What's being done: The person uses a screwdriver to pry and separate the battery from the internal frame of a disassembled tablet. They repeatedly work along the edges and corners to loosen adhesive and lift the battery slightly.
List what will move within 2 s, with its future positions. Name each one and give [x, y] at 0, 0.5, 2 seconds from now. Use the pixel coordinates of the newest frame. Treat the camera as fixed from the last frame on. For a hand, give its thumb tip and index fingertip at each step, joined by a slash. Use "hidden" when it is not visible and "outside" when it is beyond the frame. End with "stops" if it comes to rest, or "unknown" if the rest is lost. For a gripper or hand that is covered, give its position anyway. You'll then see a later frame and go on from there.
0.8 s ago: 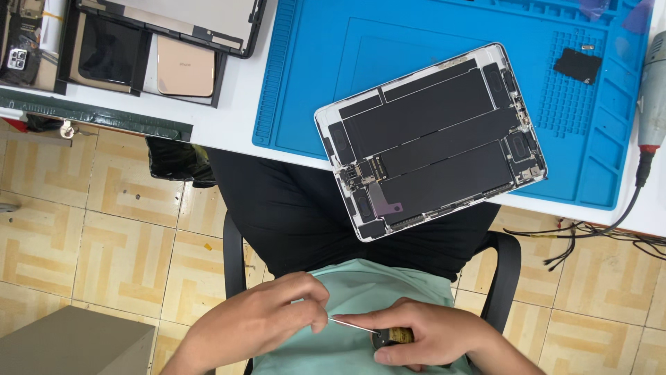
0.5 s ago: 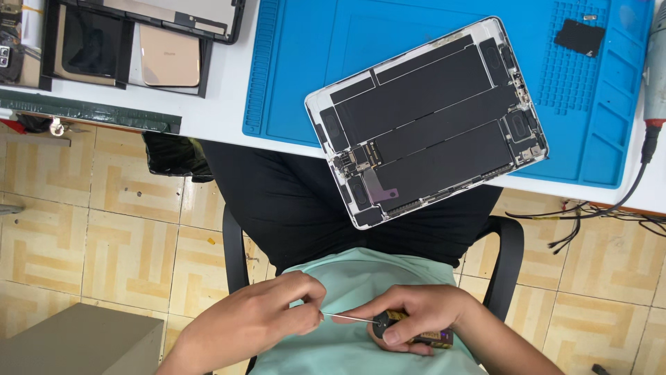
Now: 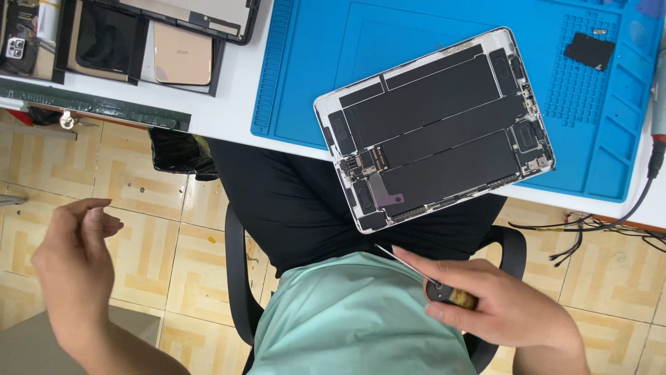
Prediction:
screwdriver with black and yellow handle: [445, 293] [391, 306] [441, 241]
left hand: [88, 211]/[102, 207] [328, 293]/[328, 294] [364, 244]/[307, 169]
right hand: [427, 307]/[401, 252] [380, 313]/[346, 283] [435, 256]/[388, 217]

